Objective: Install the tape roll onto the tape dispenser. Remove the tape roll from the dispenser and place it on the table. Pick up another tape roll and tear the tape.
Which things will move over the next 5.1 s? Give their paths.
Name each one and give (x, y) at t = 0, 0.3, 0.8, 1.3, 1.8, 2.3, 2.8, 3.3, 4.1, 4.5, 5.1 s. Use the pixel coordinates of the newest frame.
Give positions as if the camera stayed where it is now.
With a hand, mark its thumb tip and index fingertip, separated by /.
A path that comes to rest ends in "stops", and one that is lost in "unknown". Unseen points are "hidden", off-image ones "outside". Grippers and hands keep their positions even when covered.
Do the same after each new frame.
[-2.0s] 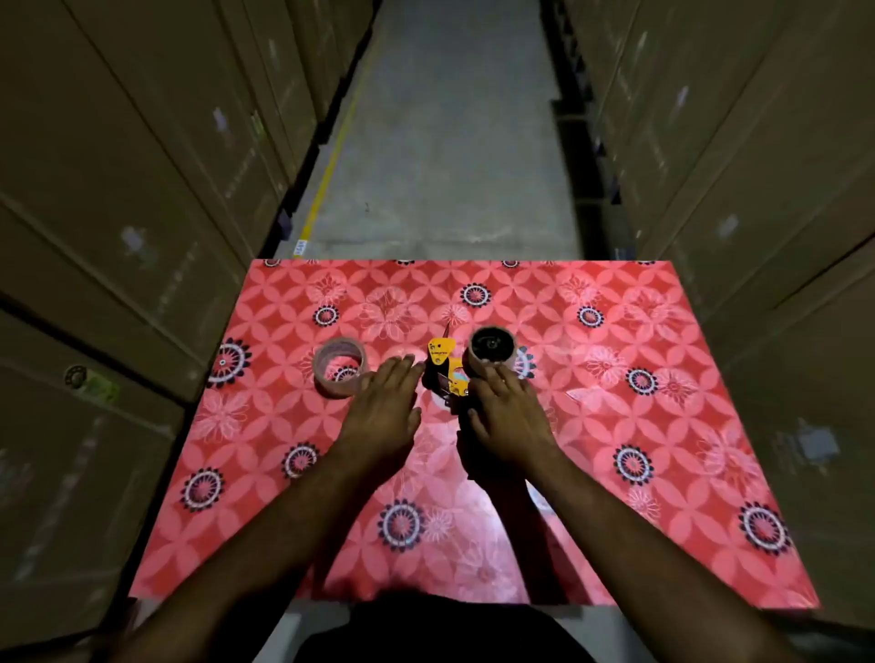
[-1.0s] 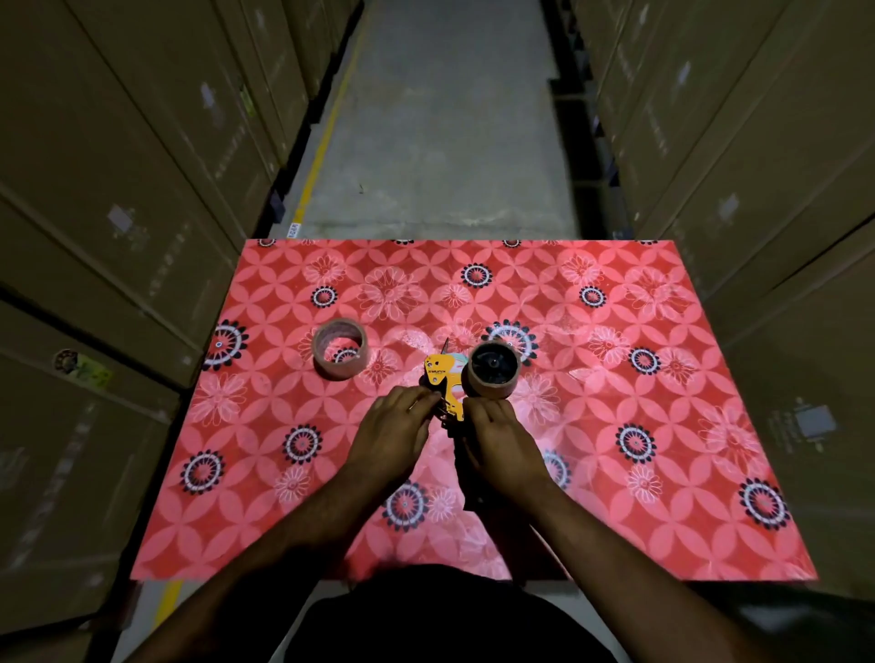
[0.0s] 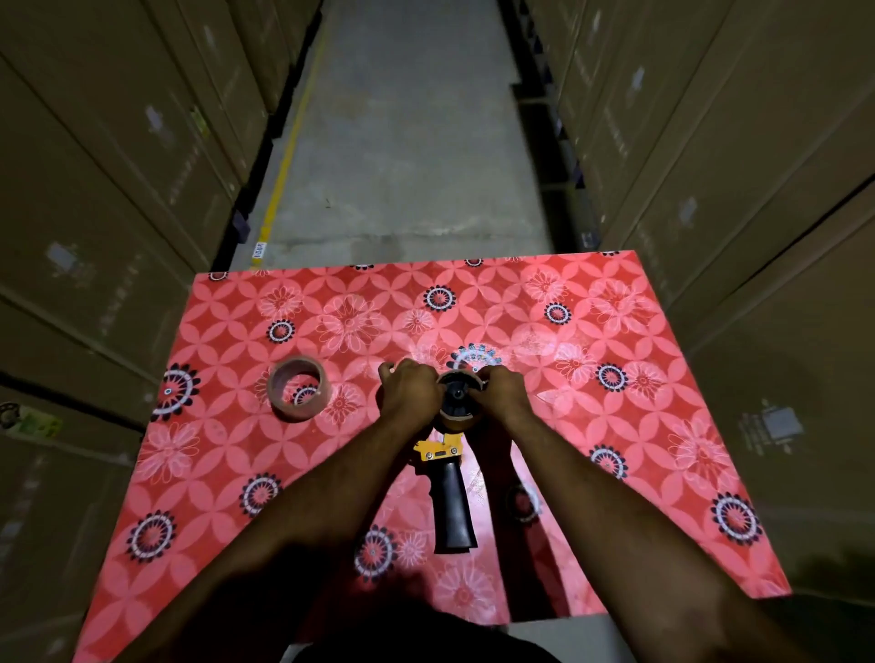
thin clear tape roll: (459, 398) (460, 395) (457, 397) (459, 395) (458, 390) (468, 380) (602, 377) stops
left hand: (437, 382)/(432, 390) (432, 381)/(431, 387) (430, 418)/(441, 386) (436, 415)/(441, 376) (440, 412)/(443, 372) (439, 397)/(439, 353) (564, 402)/(565, 359) (556, 399)/(563, 360) (291, 443)/(303, 406) (306, 402)/(310, 400) (290, 423)/(287, 399)
right hand: (471, 391)/(474, 386) (474, 388)/(475, 376) (466, 427)/(470, 391) (463, 428)/(475, 385) (464, 422)/(470, 370) (473, 411)/(484, 351) (589, 410)/(626, 363) (622, 410)/(632, 382) (340, 434)/(349, 394) (303, 435)/(321, 397) (285, 400)/(297, 379)

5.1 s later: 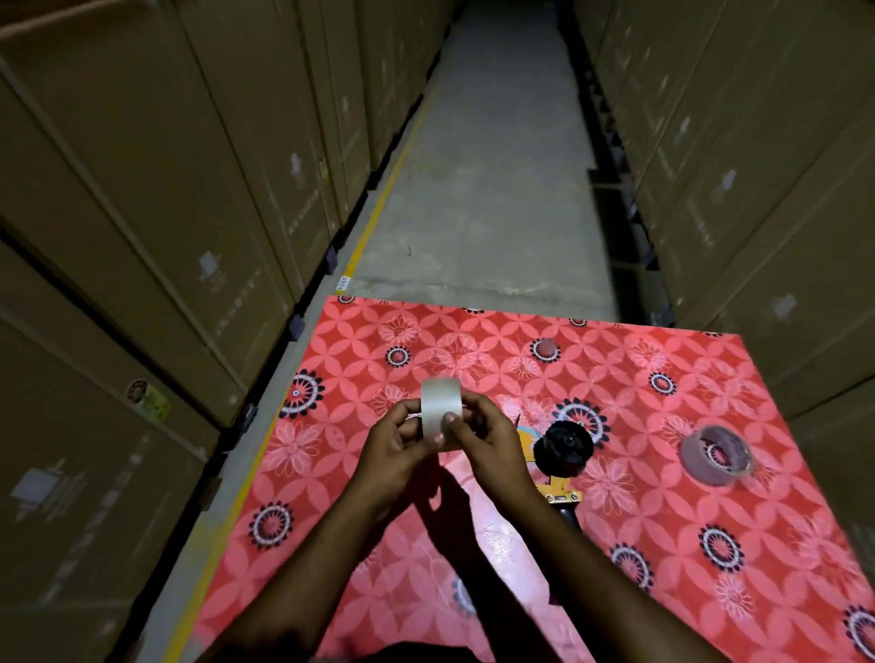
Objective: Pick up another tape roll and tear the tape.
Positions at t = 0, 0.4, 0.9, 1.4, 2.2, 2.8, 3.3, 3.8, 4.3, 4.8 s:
thicker clear tape roll: (442, 410) (473, 444) (484, 453) (489, 452) (497, 449) (493, 454) (493, 452) (497, 455) (492, 469) (498, 480)
left hand: (445, 437)/(440, 414) (473, 454)/(473, 442) (486, 464)/(487, 440) (490, 458)/(496, 441) (510, 475)/(497, 448) (492, 461)/(493, 451) (516, 480)/(476, 438) (493, 461)/(493, 459) (468, 443)/(474, 446) (455, 433)/(464, 442)
right hand: (449, 414)/(449, 398) (485, 447)/(482, 453) (500, 460)/(493, 461) (506, 462)/(496, 456) (511, 458)/(495, 451) (512, 454)/(491, 446) (511, 454)/(495, 452) (497, 475)/(495, 448) (501, 486)/(492, 454) (511, 507)/(513, 471)

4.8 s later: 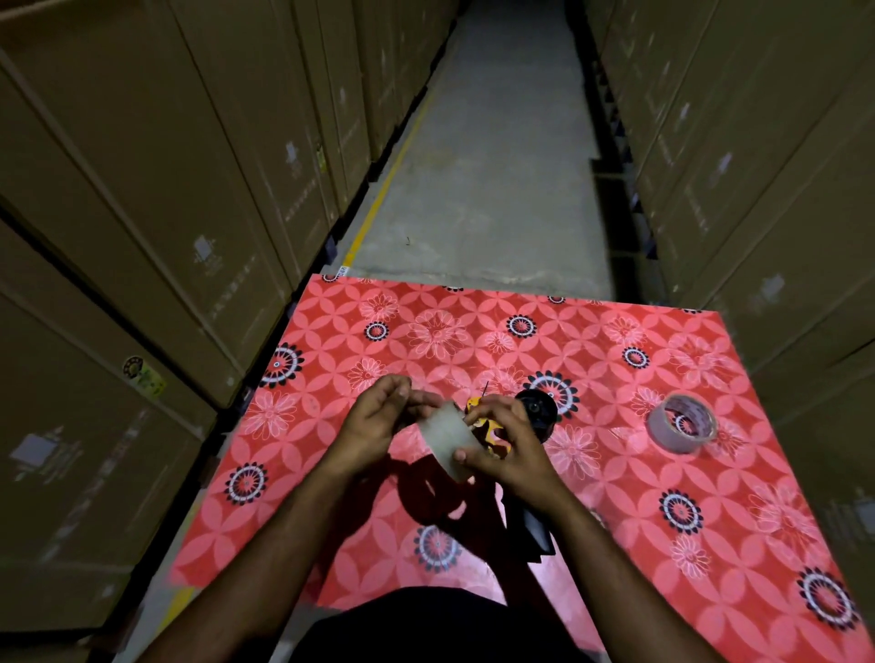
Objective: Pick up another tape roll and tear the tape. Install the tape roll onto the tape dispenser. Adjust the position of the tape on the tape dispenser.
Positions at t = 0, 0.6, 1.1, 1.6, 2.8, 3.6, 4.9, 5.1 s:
thicker clear tape roll: (455, 439) (522, 425) (535, 402) (532, 396) (535, 404) (534, 409) stops
left hand: (408, 388)/(415, 396) (425, 407)/(425, 407) (518, 450)/(511, 374) (522, 424)/(521, 373) (531, 432)/(524, 385) (544, 428)/(515, 382) (486, 450)/(480, 450) (483, 468)/(478, 470)
right hand: (455, 455)/(463, 425) (502, 461)/(533, 385) (522, 439)/(546, 372) (521, 419)/(538, 368) (526, 429)/(540, 378) (528, 447)/(559, 383) (512, 488)/(524, 428) (512, 490)/(525, 428)

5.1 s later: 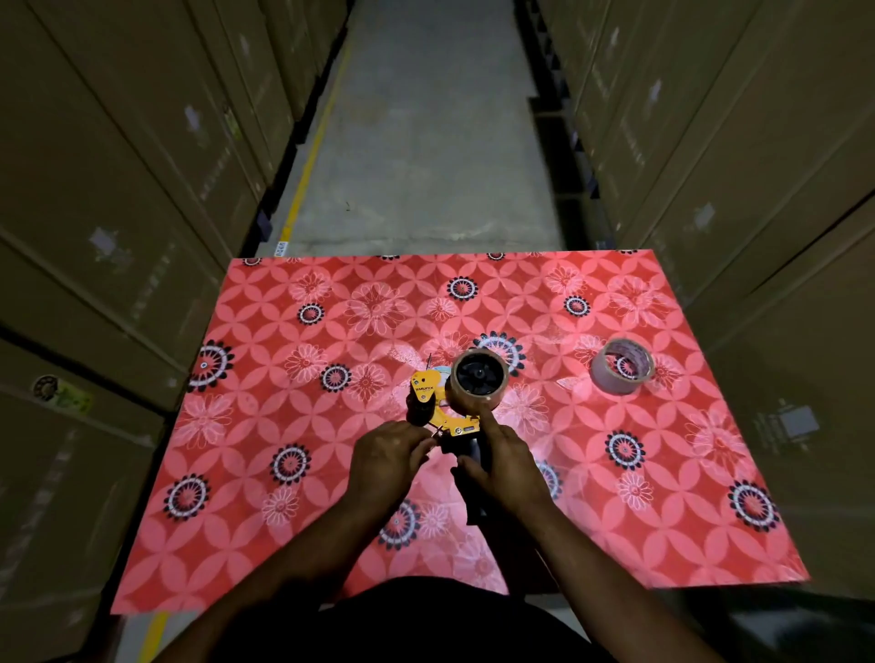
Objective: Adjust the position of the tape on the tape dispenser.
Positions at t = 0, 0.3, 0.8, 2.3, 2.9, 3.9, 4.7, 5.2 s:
yellow and black tape dispenser: (458, 424) (458, 423) (459, 423) (457, 418) (465, 412) (458, 412) (469, 410) (469, 410)
left hand: (432, 442)/(428, 445) (432, 421)/(429, 409) (455, 405)/(447, 385) (430, 417)/(425, 431) (392, 434)/(387, 442) (370, 427)/(367, 431) (366, 431)/(364, 434) (362, 425)/(357, 415)
right hand: (461, 460)/(468, 397) (461, 458)/(463, 396) (459, 458)/(467, 390) (470, 471)/(460, 422) (483, 460)/(469, 415) (457, 436)/(460, 397) (478, 405)/(488, 436) (495, 392)/(453, 453)

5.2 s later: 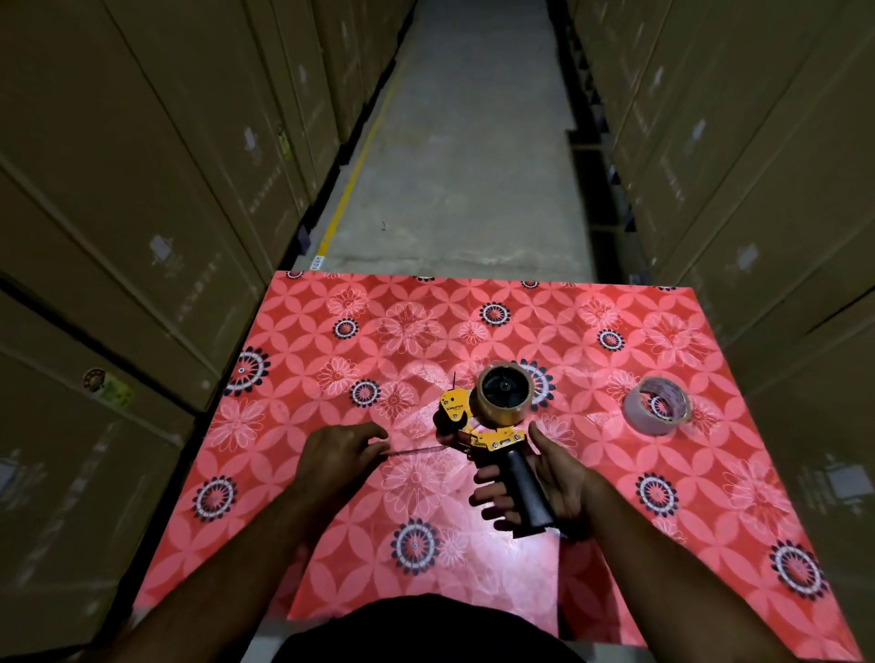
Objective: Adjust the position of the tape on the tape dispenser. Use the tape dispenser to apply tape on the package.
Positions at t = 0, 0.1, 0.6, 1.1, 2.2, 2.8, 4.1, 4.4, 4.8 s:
yellow and black tape dispenser: (496, 437) (496, 436) (488, 434) (483, 414) (408, 421) (398, 418) (365, 438) (383, 434) (407, 442)
thicker clear tape roll: (503, 392) (503, 392) (494, 381) (490, 353) (403, 350) (388, 361) (347, 391) (361, 386) (385, 396)
left hand: (389, 443)/(384, 433) (389, 445)/(386, 438) (365, 445)/(374, 438) (350, 442)/(367, 437) (292, 401)/(294, 400) (270, 410)/(263, 413) (298, 455)/(284, 413) (324, 460)/(307, 416) (362, 471)/(346, 427)
right hand: (524, 421)/(477, 480) (502, 422)/(479, 472) (481, 438)/(494, 470) (495, 399)/(494, 453) (418, 414)/(425, 437) (406, 409)/(408, 417) (370, 423)/(389, 446) (402, 415)/(412, 430) (424, 424)/(433, 452)

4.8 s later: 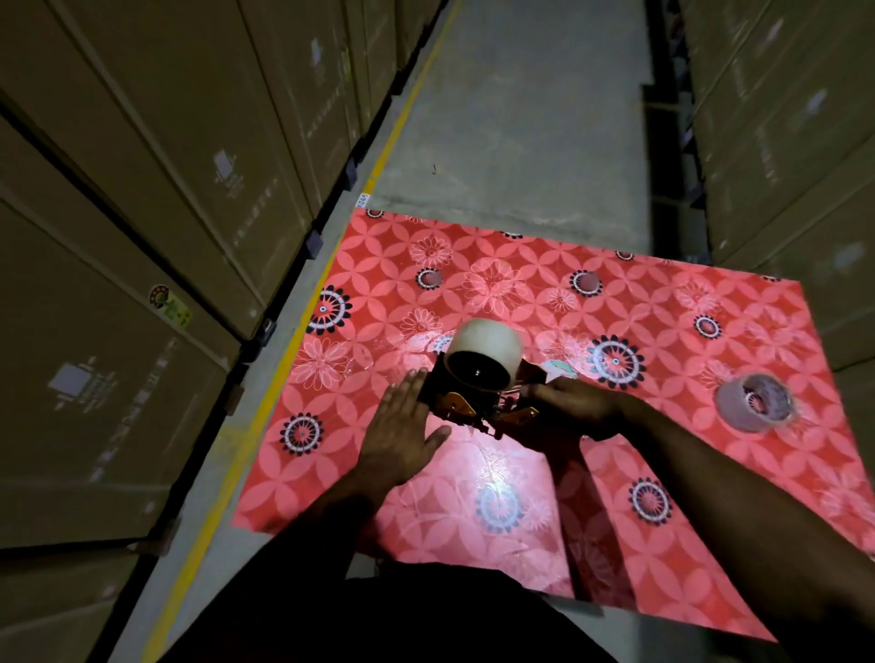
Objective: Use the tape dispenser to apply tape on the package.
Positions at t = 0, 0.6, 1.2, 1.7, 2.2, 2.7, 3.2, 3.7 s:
yellow and black tape dispenser: (502, 406) (541, 413) (553, 393) (571, 405) (712, 430) (637, 405) (593, 377) (587, 381)
thicker clear tape roll: (483, 357) (512, 360) (508, 361) (523, 384) (676, 369) (652, 341) (618, 339) (611, 344)
left hand: (446, 426)/(428, 381) (457, 433)/(448, 396) (467, 435)/(451, 394) (470, 434)/(453, 388) (484, 443)/(475, 399) (495, 435)/(484, 388) (487, 446)/(478, 400) (487, 455)/(493, 412)
right hand: (522, 391)/(529, 419) (552, 391)/(581, 429) (550, 371)/(591, 394) (567, 392)/(604, 413) (725, 400)/(759, 460) (662, 385)/(645, 444) (609, 370)/(586, 412) (604, 375)/(581, 416)

